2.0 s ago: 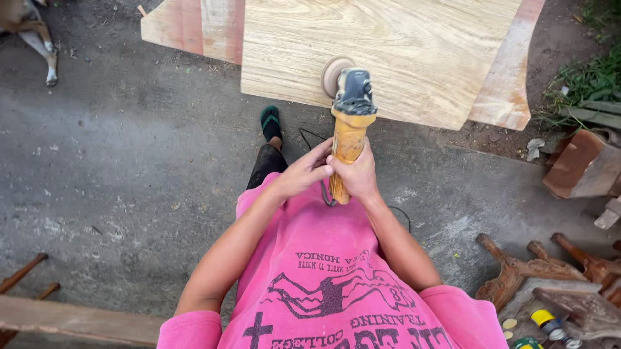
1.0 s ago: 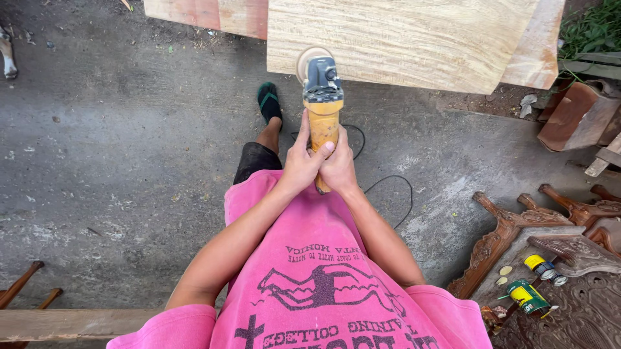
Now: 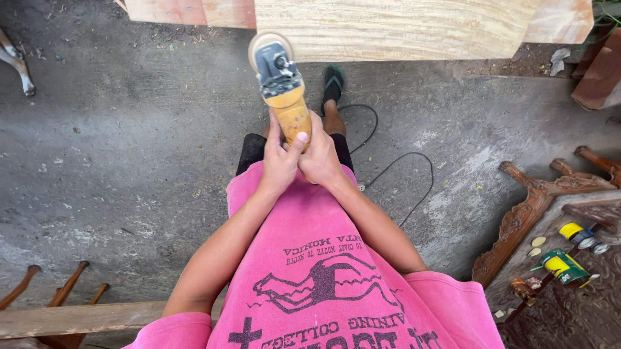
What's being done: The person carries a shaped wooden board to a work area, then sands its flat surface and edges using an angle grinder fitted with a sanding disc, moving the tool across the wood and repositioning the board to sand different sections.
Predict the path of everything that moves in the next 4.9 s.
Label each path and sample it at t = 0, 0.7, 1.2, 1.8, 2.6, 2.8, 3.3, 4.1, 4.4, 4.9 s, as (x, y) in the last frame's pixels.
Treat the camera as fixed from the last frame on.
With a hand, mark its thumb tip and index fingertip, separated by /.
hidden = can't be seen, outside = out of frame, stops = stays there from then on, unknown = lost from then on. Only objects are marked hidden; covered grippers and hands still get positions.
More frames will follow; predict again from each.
yellow angle grinder with sanding disc: (286, 102) (287, 107) (376, 110) (335, 102) (401, 103) (444, 108) (456, 99) (390, 87) (309, 81) (326, 73)
left hand: (304, 135)/(277, 105) (306, 140)/(279, 110) (380, 140)/(358, 104) (350, 135)/(323, 104) (412, 137)/(386, 106) (449, 140)/(426, 103) (466, 130)/(442, 93) (401, 118)/(372, 83) (328, 109)/(295, 82) (342, 104)/(310, 74)
right hand: (286, 142)/(306, 108) (293, 148)/(311, 112) (355, 142)/(382, 119) (333, 139)/(358, 107) (398, 138)/(424, 110) (426, 140)/(451, 120) (437, 132)/(466, 110) (381, 123)/(404, 92) (311, 122)/(330, 81) (322, 115)/(346, 79)

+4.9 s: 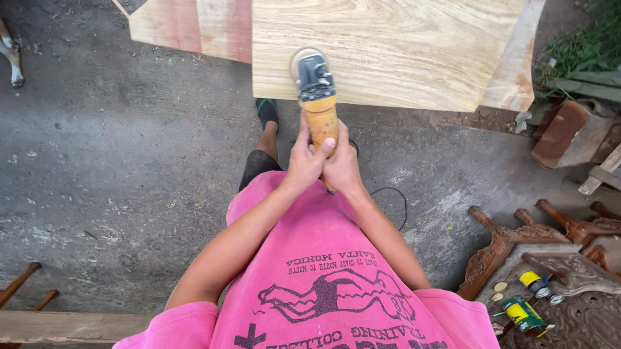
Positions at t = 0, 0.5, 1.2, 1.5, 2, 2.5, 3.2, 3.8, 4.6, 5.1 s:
yellow angle grinder with sanding disc: (319, 111) (321, 104) (388, 113) (434, 116) (387, 106) (447, 106) (455, 114) (446, 125) (412, 116) (468, 119)
left hand: (331, 139)/(305, 109) (331, 133)/(305, 100) (392, 144)/(370, 110) (438, 144)/(417, 108) (402, 136)/(378, 102) (453, 135)/(429, 98) (460, 143)/(442, 104) (447, 157)/(431, 120) (418, 148)/(396, 112) (412, 187)/(433, 161)
right hand: (312, 147)/(337, 118) (315, 143)/(337, 112) (373, 147)/(402, 124) (411, 144)/(439, 127) (383, 140)/(403, 114) (427, 136)/(453, 118) (429, 140)/(457, 125) (423, 154)/(450, 139) (396, 150)/(420, 129) (436, 146)/(444, 132)

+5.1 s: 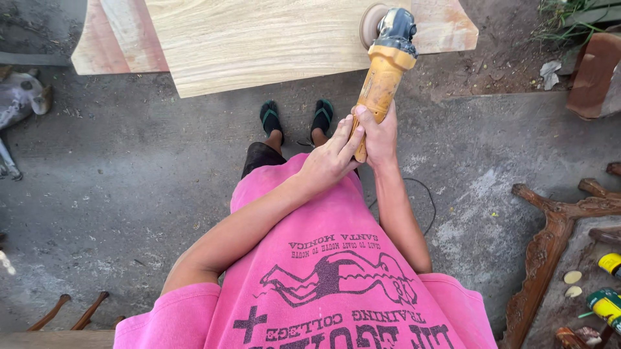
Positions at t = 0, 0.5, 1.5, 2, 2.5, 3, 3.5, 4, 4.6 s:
yellow angle grinder with sanding disc: (386, 74) (404, 57) (292, 6) outside outside outside (254, 60) (255, 53) (257, 64)
reddish wooden board with curved ends: (121, 34) (121, 34) (132, 19) (136, 23) (135, 27) (114, 23) stops
left hand: (358, 159)/(360, 125) (248, 112)/(235, 97) (98, 47)/(121, 56) (102, 36)/(117, 38) (105, 41)/(108, 55) (135, 46)/(98, 44) (261, 87)/(250, 69) (263, 144)/(239, 106) (261, 156)/(271, 140)
right hand: (361, 109)/(370, 94) (380, 93)/(381, 78) (275, 45)/(287, 30) (258, 23)/(273, 10) (232, 14)/outside (239, 37)/(256, 20) (254, 102)/(261, 75) (242, 95)/(253, 78) (228, 102)/(244, 87)

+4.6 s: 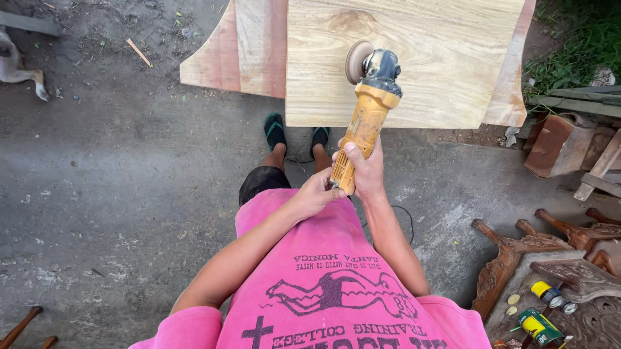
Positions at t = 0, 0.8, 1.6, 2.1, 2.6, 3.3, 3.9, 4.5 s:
yellow angle grinder with sanding disc: (371, 111) (324, 112) (313, 106) (351, 102) (426, 107) (306, 78) (314, 77) (389, 79)
left hand: (349, 192)/(352, 176) (333, 140)/(305, 113) (328, 132)/(297, 108) (359, 131)/(329, 104) (425, 135)/(408, 96) (322, 107)/(289, 85) (329, 105)/(297, 80) (393, 106)/(365, 73)
right hand: (348, 144)/(356, 130) (314, 146)/(335, 121) (310, 142)/(331, 112) (339, 136)/(363, 113) (399, 135)/(413, 122) (306, 119)/(326, 87) (316, 113)/(336, 83) (371, 110)/(394, 88)

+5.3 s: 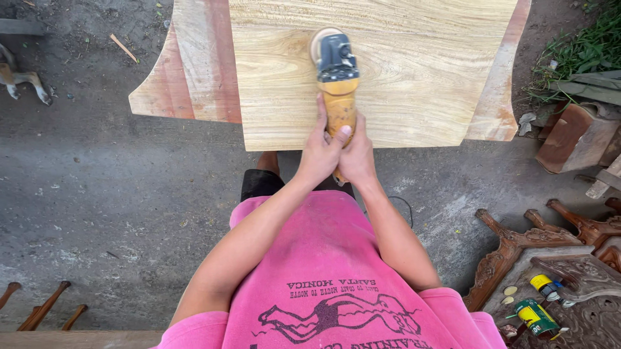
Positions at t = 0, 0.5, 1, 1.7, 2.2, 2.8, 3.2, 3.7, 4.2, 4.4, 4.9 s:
yellow angle grinder with sanding disc: (339, 97) (314, 91) (335, 88) (400, 95) (295, 90) (420, 91) (461, 92) (322, 77) (275, 94) (335, 104) (309, 112)
left hand: (349, 125)/(317, 93) (327, 123)/(294, 94) (346, 119)/(315, 84) (408, 121)/(379, 77) (316, 123)/(279, 92) (431, 122)/(401, 79) (467, 120)/(452, 65) (335, 107)/(299, 66) (293, 124)/(258, 94) (340, 139)/(310, 103) (325, 144)/(291, 114)
right hand: (327, 134)/(351, 108) (310, 133)/(335, 102) (327, 126)/(348, 97) (377, 126)/(402, 103) (302, 134)/(321, 95) (403, 126)/(426, 104) (429, 120)/(444, 105) (312, 117)/(333, 88) (280, 136)/(298, 101) (320, 140)/(338, 117) (312, 150)/(330, 117)

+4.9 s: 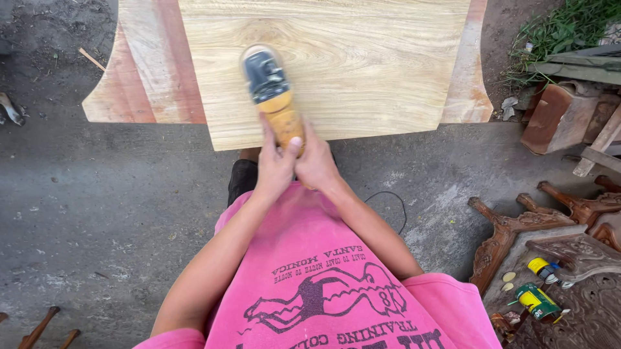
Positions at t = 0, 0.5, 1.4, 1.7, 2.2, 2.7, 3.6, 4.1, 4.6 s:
yellow angle grinder with sanding disc: (278, 109) (367, 103) (272, 131) (344, 127) (314, 122) (239, 130) (373, 130) (248, 134) (326, 144)
left hand: (296, 140)/(259, 112) (372, 132)/(342, 88) (288, 159)/(255, 133) (349, 157)/(320, 121) (326, 150)/(291, 115) (260, 155)/(222, 133) (375, 159)/(350, 117) (268, 160)/(232, 137) (336, 172)/(304, 141)
right hand: (283, 147)/(300, 113) (350, 136)/(367, 113) (272, 168)/(292, 133) (332, 159)/(353, 133) (308, 156)/(329, 128) (248, 167)/(259, 126) (354, 159)/(368, 139) (255, 170)/(269, 132) (319, 177)/(339, 147)

